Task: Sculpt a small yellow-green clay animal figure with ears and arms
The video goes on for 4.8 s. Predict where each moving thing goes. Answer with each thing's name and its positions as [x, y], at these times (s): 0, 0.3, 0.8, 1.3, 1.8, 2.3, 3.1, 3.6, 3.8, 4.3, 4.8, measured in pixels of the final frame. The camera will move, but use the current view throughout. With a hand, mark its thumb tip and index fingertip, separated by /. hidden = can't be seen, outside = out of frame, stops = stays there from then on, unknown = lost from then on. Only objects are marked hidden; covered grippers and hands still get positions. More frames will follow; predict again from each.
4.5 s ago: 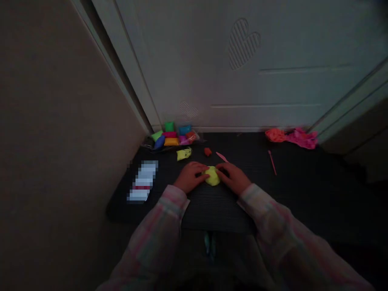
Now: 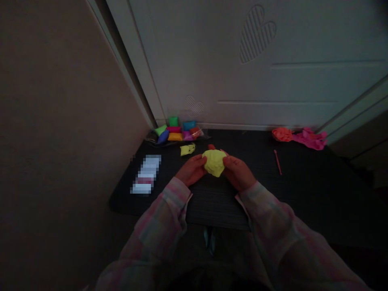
yellow-green clay lump: [215, 162] [216, 164] [215, 174] [215, 170] [217, 166] [217, 165] [219, 163] [218, 160] [218, 161] [219, 157] [218, 164]
left hand: [208, 158]/[213, 155] [208, 158]/[213, 155] [214, 166]/[214, 165] [213, 163]/[214, 164] [212, 162]/[214, 161] [210, 158]/[214, 159] [213, 164]/[215, 161] [213, 165]/[214, 158] [214, 166]/[216, 157] [213, 162]/[212, 152] [216, 165]/[215, 156]
right hand: [223, 158]/[222, 161] [226, 156]/[222, 155] [220, 164]/[218, 167] [221, 161]/[218, 165] [224, 157]/[222, 161] [224, 157]/[222, 160] [227, 155]/[223, 154] [228, 154]/[219, 151] [228, 154]/[219, 149] [225, 157]/[221, 155] [220, 161]/[217, 159]

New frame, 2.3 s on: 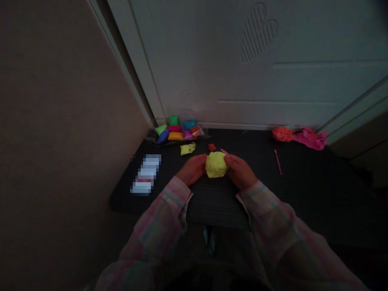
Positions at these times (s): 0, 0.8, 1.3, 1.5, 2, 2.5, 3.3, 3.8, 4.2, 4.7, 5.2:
yellow-green clay lump: [216, 165] [218, 162] [218, 160] [218, 160] [219, 157] [218, 163] [210, 162] [206, 164] [212, 164] [213, 171] [217, 163]
left hand: [210, 158]/[214, 158] [212, 163]/[215, 160] [213, 164]/[214, 157] [213, 166]/[216, 157] [212, 162]/[212, 151] [216, 164]/[215, 156] [208, 152]/[212, 154] [204, 148]/[214, 153] [218, 158]/[226, 162] [215, 158]/[224, 162] [209, 150]/[216, 154]
right hand: [224, 157]/[222, 160] [227, 155]/[223, 154] [228, 153]/[219, 150] [228, 153]/[219, 149] [225, 157]/[221, 154] [219, 160]/[217, 159] [210, 171]/[209, 161] [213, 173]/[205, 169] [214, 175]/[210, 177] [211, 167]/[218, 147] [218, 160]/[215, 160]

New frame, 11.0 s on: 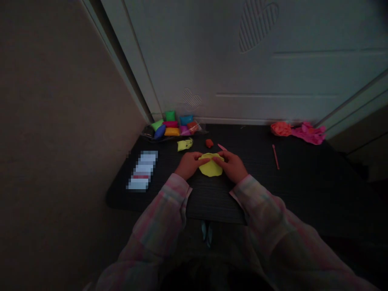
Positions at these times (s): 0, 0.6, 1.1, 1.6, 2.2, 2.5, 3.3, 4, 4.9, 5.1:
yellow-green clay lump: [211, 166] [211, 165] [212, 163] [214, 160] [215, 158] [215, 157] [213, 157] [213, 157] [211, 155] [212, 154]
right hand: [213, 158]/[213, 159] [212, 159]/[212, 159] [215, 156]/[215, 156] [218, 153]/[217, 153] [220, 151]/[221, 151] [220, 152]/[221, 151] [216, 156]/[216, 154] [215, 155]/[216, 153] [213, 157]/[212, 156] [214, 156]/[213, 157]

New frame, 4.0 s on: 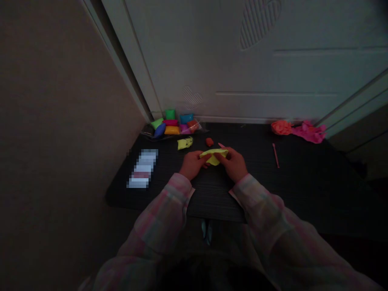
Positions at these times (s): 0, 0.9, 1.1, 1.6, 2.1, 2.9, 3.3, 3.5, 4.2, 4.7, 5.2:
left hand: [211, 156]/[210, 158] [206, 157]/[210, 153] [209, 155]/[210, 152] [209, 150]/[209, 151] [211, 151]/[210, 148] [211, 152]/[210, 154] [211, 152]/[210, 151] [212, 154]/[212, 153] [213, 155]/[211, 157] [212, 155]/[210, 158] [213, 155]/[208, 159]
right hand: [215, 154]/[216, 152] [213, 155]/[212, 155] [214, 154]/[213, 156] [213, 154]/[216, 163] unknown

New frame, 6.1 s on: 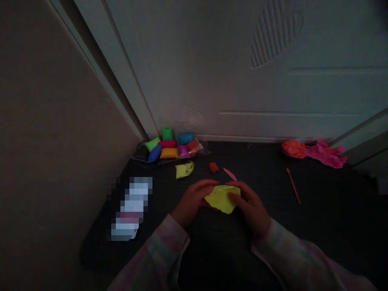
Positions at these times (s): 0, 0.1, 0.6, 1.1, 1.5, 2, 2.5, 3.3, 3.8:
yellow-green clay lump: [222, 198] [224, 198] [224, 196] [222, 198] [221, 192] [213, 196] [206, 196] [211, 193] hidden
left hand: [214, 187]/[219, 185] [216, 191]/[219, 183] [220, 199]/[222, 188] [219, 194]/[218, 190] [216, 190]/[213, 184] [204, 184]/[220, 188] [205, 184]/[215, 187] [204, 171]/[218, 181] [212, 172]/[238, 178]
right hand: [228, 194]/[225, 187] [233, 196]/[228, 187] [224, 199]/[223, 190] [224, 194]/[223, 190] [225, 190]/[224, 184] [212, 195]/[213, 192] [210, 202]/[208, 189] [216, 199]/[209, 186] [236, 177]/[233, 187]

